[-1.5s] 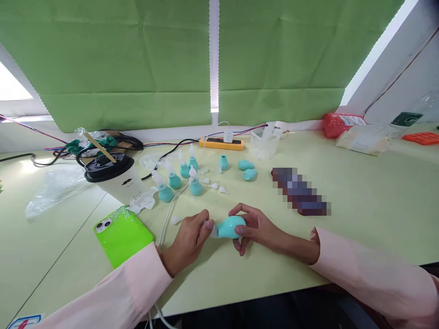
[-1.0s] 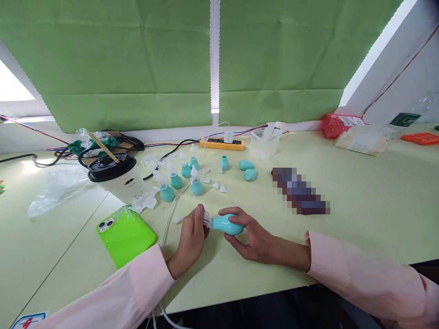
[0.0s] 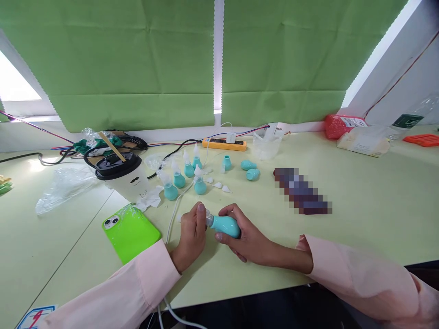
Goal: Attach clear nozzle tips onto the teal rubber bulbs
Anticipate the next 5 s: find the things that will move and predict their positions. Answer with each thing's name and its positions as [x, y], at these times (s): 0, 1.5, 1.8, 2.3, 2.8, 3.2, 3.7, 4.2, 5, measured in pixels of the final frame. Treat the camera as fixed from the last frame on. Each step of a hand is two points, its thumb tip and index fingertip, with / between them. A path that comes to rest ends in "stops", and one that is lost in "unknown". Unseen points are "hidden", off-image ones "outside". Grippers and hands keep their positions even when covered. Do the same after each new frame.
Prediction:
teal rubber bulb with clear collar: [226, 226] [228, 226] [202, 215] [207, 218] [212, 228] [213, 232] [213, 233] [209, 229] [210, 224]
translucent white nozzle tip: [226, 188] [226, 188] [226, 188] [233, 196] [237, 221] [238, 225] [238, 226] [233, 215] [230, 209]
left hand: [202, 206]/[203, 224] [221, 213]/[220, 211] [201, 202]/[207, 198] [221, 215]/[219, 214] [231, 228]/[229, 232] [233, 232]/[229, 237] [234, 232]/[231, 238] [229, 227]/[231, 228] [227, 224]/[219, 210]
right hand: [217, 235]/[221, 220] [228, 216]/[222, 215] [231, 188]/[230, 175] [231, 203]/[226, 197] [241, 232]/[229, 222] [241, 236]/[234, 232] [241, 239]/[229, 229] [231, 223]/[223, 218] [230, 211]/[219, 207]

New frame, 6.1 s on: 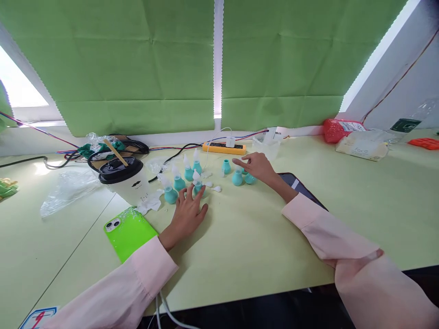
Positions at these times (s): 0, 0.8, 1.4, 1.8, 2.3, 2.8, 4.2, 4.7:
teal bulb with white nozzle: [198, 188] [198, 188] [198, 188] [191, 192] [207, 195] stops
clear plastic connector: hidden hidden [217, 196] [216, 214] [227, 224] [230, 216] [229, 221] [230, 218]
left hand: [205, 204]/[206, 188] [198, 199]/[196, 192] [189, 199]/[195, 196] [193, 204]/[199, 195] [195, 205]/[196, 204] [221, 215]/[222, 211] [224, 221]/[225, 217] [226, 225]/[233, 218]
right hand: [234, 160]/[244, 163] [201, 187]/[198, 184] [217, 201]/[217, 197] [219, 218]/[215, 213] [229, 231]/[223, 223] [230, 224]/[226, 214] [230, 229]/[225, 221] [231, 225]/[227, 219]

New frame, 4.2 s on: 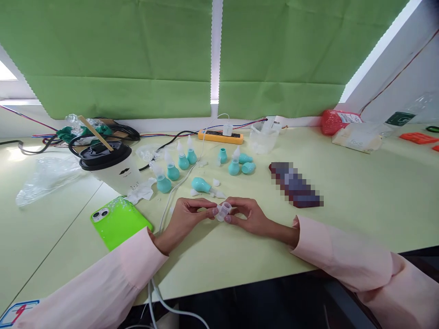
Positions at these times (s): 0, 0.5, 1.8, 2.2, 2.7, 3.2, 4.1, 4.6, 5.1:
clear plastic connector: [224, 211] [225, 208] [222, 220] [219, 217] [221, 215] [217, 215] [226, 210] stops
left hand: [219, 211]/[219, 207] [221, 215]/[228, 208] [229, 222]/[229, 229] [225, 219]/[228, 223] [225, 218]/[229, 219] [226, 219]/[229, 221] [199, 161]/[205, 159] [219, 155]/[221, 149] [222, 143]/[221, 136]

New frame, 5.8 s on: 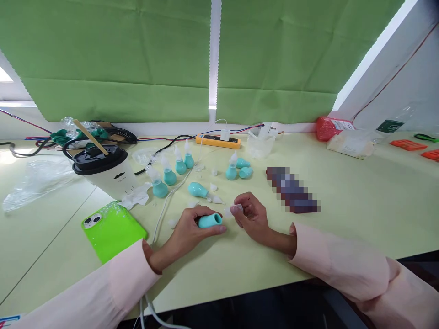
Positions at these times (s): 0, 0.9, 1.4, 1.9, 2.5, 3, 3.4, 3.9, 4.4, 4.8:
clear plastic connector: [234, 211] [225, 226] [224, 230] [225, 230] [229, 235] [230, 249] [230, 246] [233, 232] [231, 226] [228, 225]
teal rubber bulb: [209, 221] [204, 229] [205, 230] [206, 232] [206, 234] [210, 240] [209, 239] [211, 234] stops
left hand: [226, 227]/[220, 222] [226, 237]/[217, 225] [224, 237]/[217, 234] [226, 237]/[219, 234] [223, 243]/[222, 235] [224, 259]/[224, 240] [227, 254]/[222, 235] [229, 246]/[219, 227] [232, 242]/[216, 223] [229, 238]/[220, 224]
right hand: [231, 209]/[236, 208] [229, 231]/[227, 223] [230, 239]/[226, 232] [227, 235]/[230, 227] [236, 239]/[219, 230] [238, 259]/[208, 245] [235, 250]/[216, 247] [236, 227]/[217, 232] [234, 219]/[207, 228] [232, 222]/[210, 229]

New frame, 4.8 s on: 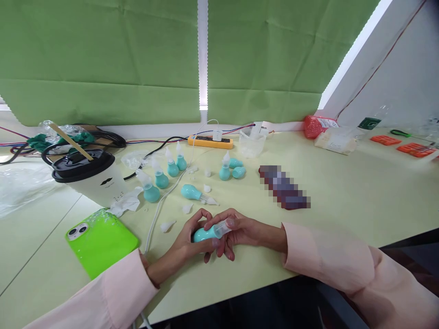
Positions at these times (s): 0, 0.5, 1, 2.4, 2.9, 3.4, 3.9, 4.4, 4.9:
clear plastic connector: [222, 228] [208, 212] [200, 206] [210, 217] [209, 220] [208, 216] [231, 177] stops
teal rubber bulb: [204, 236] [195, 232] [188, 225] [194, 236] [194, 234] [193, 231] [229, 186] stops
translucent white nozzle tip: [207, 188] [207, 188] [207, 188] [216, 209] [215, 212] [213, 207] [233, 172] stops
left hand: [224, 241]/[214, 226] [204, 214]/[208, 226] [204, 212]/[203, 215] [212, 218]/[217, 215] [211, 222]/[216, 216] [208, 219]/[214, 215] [180, 193]/[183, 191] [188, 212]/[188, 210] [185, 211]/[187, 206]
right hand: [226, 224]/[204, 232] [218, 184]/[214, 178] [231, 155]/[229, 146] [219, 215]/[217, 203] [218, 216]/[220, 211] [216, 214]/[214, 207] [235, 170]/[234, 167] [227, 185]/[224, 178] [203, 178]/[194, 168]

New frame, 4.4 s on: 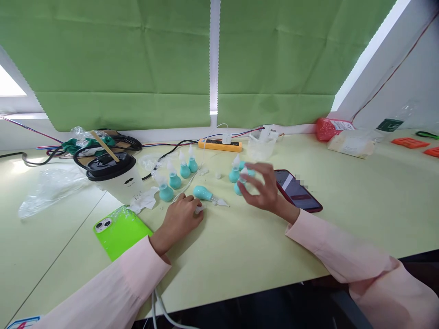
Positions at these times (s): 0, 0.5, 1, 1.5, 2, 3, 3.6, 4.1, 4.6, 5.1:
clear plastic connector: [218, 175] hidden hidden hidden [241, 231] [226, 216] stops
left hand: [200, 210]/[200, 209] [198, 210]/[199, 206] [198, 209]/[197, 205] [203, 202]/[202, 193] [221, 224]/[221, 223] [223, 219]/[226, 216] [223, 218]/[227, 215] [221, 220]/[222, 217] [218, 221]/[225, 217] [214, 232]/[228, 214]
right hand: [239, 186]/[235, 179] [214, 179]/[205, 169] [204, 178]/[205, 179] [200, 180]/[199, 181] [219, 215]/[224, 220] [226, 224]/[223, 207] [227, 225]/[224, 207] [226, 225]/[223, 207] [228, 219]/[222, 208] [228, 214]/[226, 210]

